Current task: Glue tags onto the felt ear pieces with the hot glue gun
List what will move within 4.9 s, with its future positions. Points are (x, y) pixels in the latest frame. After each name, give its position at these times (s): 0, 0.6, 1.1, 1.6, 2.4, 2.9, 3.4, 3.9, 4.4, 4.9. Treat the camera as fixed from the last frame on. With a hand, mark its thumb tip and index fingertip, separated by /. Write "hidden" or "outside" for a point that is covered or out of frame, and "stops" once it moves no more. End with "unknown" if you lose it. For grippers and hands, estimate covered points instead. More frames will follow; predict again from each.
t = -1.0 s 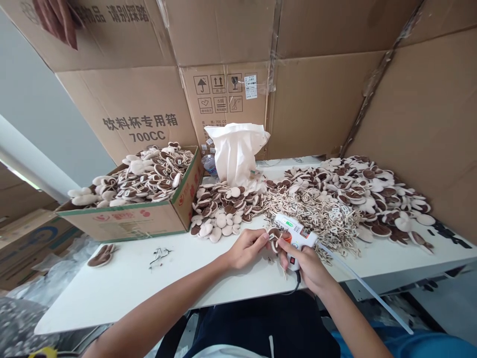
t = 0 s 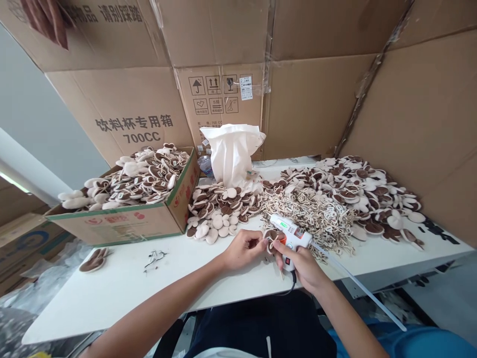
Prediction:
brown and cream felt ear piece: (271, 240) (270, 243) (269, 243) (269, 244) (178, 200) (111, 168) hidden hidden hidden hidden
left hand: (270, 240)/(267, 254) (269, 236)/(268, 256) (268, 235)/(267, 257) (271, 238)/(269, 256) (229, 199)/(225, 223) (109, 170)/(106, 174) (89, 181)/(122, 195) (259, 242)/(263, 243) (266, 254)/(267, 255) (255, 228)/(255, 236)
right hand: (275, 241)/(277, 242) (274, 242)/(276, 244) (274, 244)/(274, 247) (274, 244)/(273, 246) (278, 239)/(272, 243) (283, 236)/(276, 241) (283, 236)/(276, 241) stops

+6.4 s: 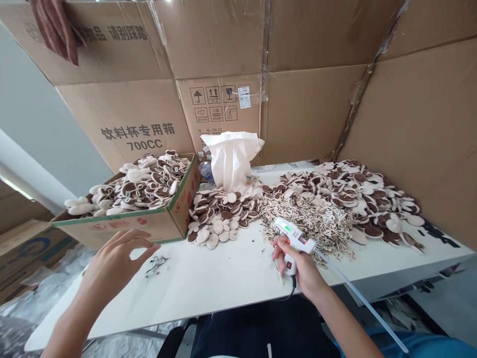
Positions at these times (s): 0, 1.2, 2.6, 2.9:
white hot glue gun: (294, 241) (307, 238) (305, 236) (304, 234)
left hand: (158, 246)/(153, 248) (277, 266)/(277, 259) (149, 248)/(155, 250) unknown
right hand: (280, 241)/(276, 245) (293, 234)/(287, 239) stops

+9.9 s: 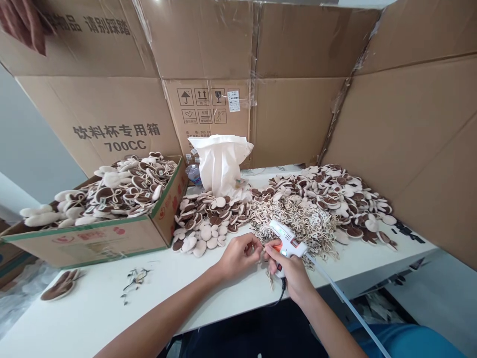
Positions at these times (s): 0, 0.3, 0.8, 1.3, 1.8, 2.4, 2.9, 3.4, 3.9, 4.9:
small cream cord tag: (262, 251) (263, 250) (263, 248) (253, 238) (265, 249) (263, 248) (264, 247) (263, 247) (263, 248) (261, 251)
left hand: (260, 250)/(261, 252) (259, 250)/(260, 252) (258, 247)/(258, 249) (252, 237)/(252, 241) (263, 249)/(264, 249) (263, 247)/(264, 249) (263, 246)/(262, 251) (259, 244)/(258, 247) (260, 250)/(265, 247) (261, 250)/(259, 252)

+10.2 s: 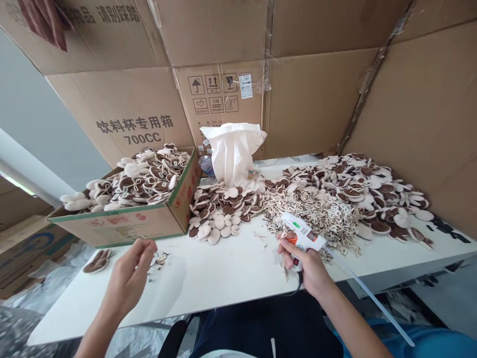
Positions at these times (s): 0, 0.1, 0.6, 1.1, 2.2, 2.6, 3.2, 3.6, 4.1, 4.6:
white hot glue gun: (303, 236) (303, 236) (304, 237) (303, 235) (303, 234) (303, 234) (302, 235) (296, 237) (295, 241) (295, 242)
small cream cord tag: hidden hidden hidden (266, 249) (252, 245) (251, 250) stops
brown and cream felt ear piece: hidden hidden hidden hidden hidden (227, 212) (251, 215) (258, 218) stops
left hand: (156, 243)/(154, 255) (149, 248)/(142, 263) (166, 230)/(164, 246) (287, 252)/(280, 244) (251, 243)/(250, 245) (229, 222)/(231, 215) (256, 208)/(250, 217) (262, 218)/(259, 217) stops
right hand: (283, 240)/(282, 240) (282, 240)/(281, 241) (282, 240)/(280, 240) (282, 240)/(284, 245) (287, 233)/(281, 239) (291, 230)/(282, 241) (291, 231)/(280, 239) (283, 235)/(277, 244) (278, 239)/(279, 252) (278, 241)/(281, 256)

